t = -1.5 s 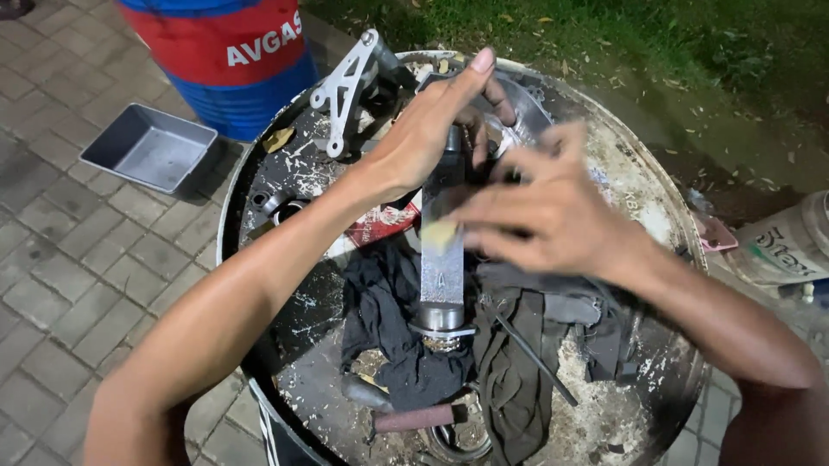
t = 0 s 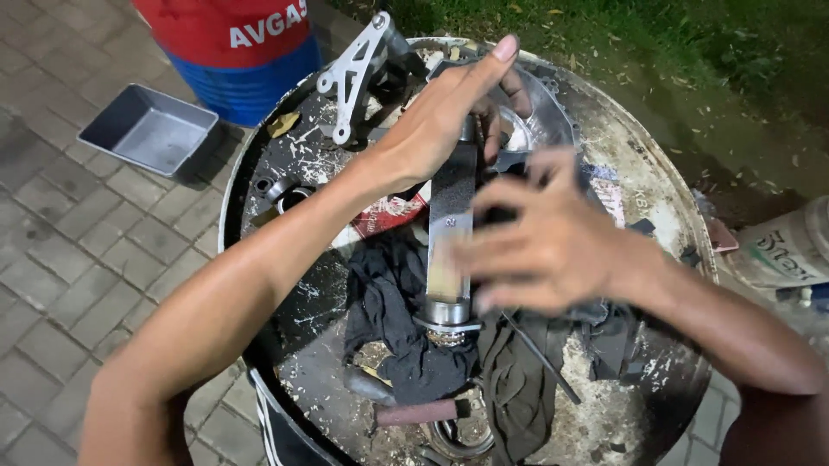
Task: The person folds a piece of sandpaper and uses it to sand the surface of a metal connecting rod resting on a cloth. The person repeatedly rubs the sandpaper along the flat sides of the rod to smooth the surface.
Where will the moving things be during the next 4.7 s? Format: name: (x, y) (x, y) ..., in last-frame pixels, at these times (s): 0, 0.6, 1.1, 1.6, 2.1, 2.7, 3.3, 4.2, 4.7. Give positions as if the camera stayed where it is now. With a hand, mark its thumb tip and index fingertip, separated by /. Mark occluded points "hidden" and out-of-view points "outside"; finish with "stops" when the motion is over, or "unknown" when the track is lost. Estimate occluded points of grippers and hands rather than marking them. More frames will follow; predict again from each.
small folded yellowish sandpaper: (446, 269) (447, 229) (442, 254) (441, 246) (442, 237) (432, 248) (432, 248) (435, 236) (431, 249)
left hand: (496, 54)/(522, 120) (499, 58)/(521, 122) (493, 49)/(525, 119) (490, 47)/(525, 114) (489, 48)/(521, 120) (492, 51)/(522, 123) (489, 50)/(523, 124) (490, 45)/(522, 120) (489, 50)/(530, 91)
right hand: (468, 303)/(445, 273) (491, 295)/(454, 235) (484, 314)/(447, 264) (470, 310)/(448, 277) (468, 311)/(451, 287) (472, 319)/(440, 276) (472, 334)/(466, 304) (452, 319)/(443, 290) (462, 329)/(443, 304)

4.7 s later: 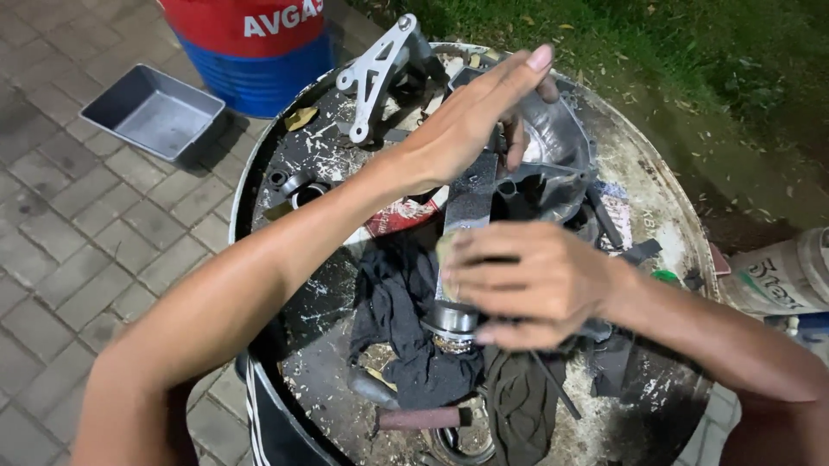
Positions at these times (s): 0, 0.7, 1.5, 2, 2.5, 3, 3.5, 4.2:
small folded yellowish sandpaper: (448, 256) (451, 252) (445, 245) (447, 247) (446, 253) (451, 243) stops
right hand: (476, 338)/(457, 311) (479, 329)/(459, 300) (476, 339)/(462, 310) (475, 335)/(460, 303) (475, 331)/(457, 306) (484, 313)/(463, 290) (479, 315)/(462, 292) (480, 327)/(463, 302)

